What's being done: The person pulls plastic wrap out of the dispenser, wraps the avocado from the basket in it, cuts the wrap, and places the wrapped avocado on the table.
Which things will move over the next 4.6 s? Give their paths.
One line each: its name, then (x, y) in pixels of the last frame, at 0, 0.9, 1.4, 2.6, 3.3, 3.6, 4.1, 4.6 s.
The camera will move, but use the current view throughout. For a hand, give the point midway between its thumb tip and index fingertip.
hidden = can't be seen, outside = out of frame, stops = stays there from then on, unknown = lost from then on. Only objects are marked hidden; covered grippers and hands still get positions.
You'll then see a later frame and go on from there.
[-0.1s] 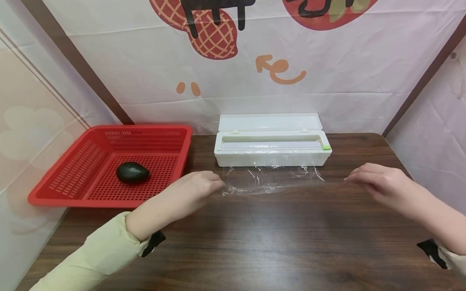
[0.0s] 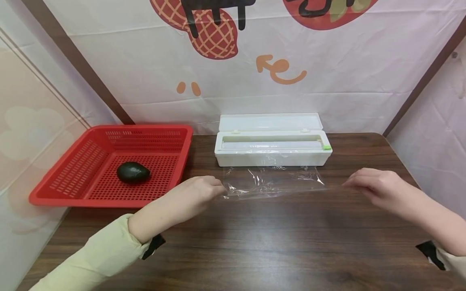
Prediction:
clear plastic wrap sheet: (275, 179) (276, 194) (276, 200) (275, 207) stops
left hand: (210, 194) (212, 222) (214, 235) (213, 250) (217, 246) (217, 240) (217, 229) (214, 212)
right hand: (340, 188) (329, 220) (329, 232) (324, 256) (314, 230) (308, 213) stops

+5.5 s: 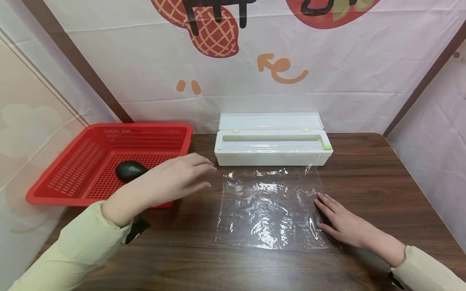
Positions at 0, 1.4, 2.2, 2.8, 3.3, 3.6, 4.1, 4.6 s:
left hand: (202, 179) (172, 141) (157, 134) (147, 140) (144, 149) (143, 153) (137, 162) (132, 169)

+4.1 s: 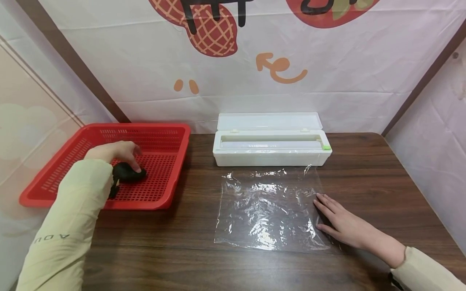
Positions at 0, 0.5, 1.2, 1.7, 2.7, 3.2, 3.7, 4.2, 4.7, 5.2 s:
dark green avocado: (129, 172) (128, 172) (131, 171) (133, 170) (137, 163) (143, 156) (145, 152) (146, 148) (148, 145) (152, 140)
left hand: (134, 163) (129, 170) (131, 169) (132, 168) (137, 163) (142, 158) (144, 155) (144, 149) (146, 146) (151, 143)

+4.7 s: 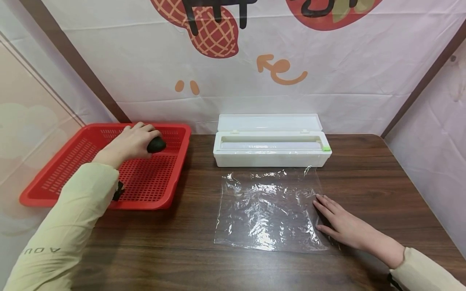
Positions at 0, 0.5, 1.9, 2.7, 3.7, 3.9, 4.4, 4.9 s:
dark green avocado: (149, 145) (153, 141) (168, 137) (177, 139) (195, 140) (200, 140) (213, 142) (224, 149)
left hand: (147, 147) (152, 143) (165, 138) (175, 141) (192, 142) (196, 142) (207, 145) (218, 150)

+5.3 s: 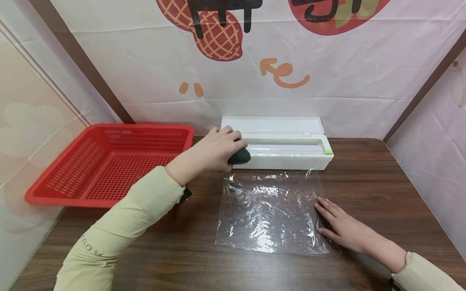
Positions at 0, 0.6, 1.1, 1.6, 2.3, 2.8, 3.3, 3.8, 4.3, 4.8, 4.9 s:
dark green avocado: (235, 155) (248, 166) (254, 175) (260, 184) (268, 193) (273, 198) (276, 204) stops
left hand: (229, 156) (242, 169) (249, 177) (254, 187) (261, 195) (266, 201) (270, 207) stops

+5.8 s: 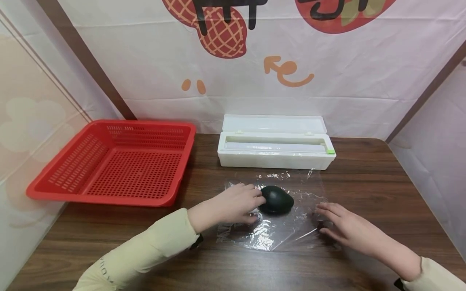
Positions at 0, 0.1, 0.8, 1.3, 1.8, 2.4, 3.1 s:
left hand: (251, 211) (245, 218) (220, 244) (215, 245) (214, 238) (214, 237) (215, 224)
right hand: (306, 219) (306, 226) (320, 253) (321, 252) (321, 251) (320, 244) (317, 233)

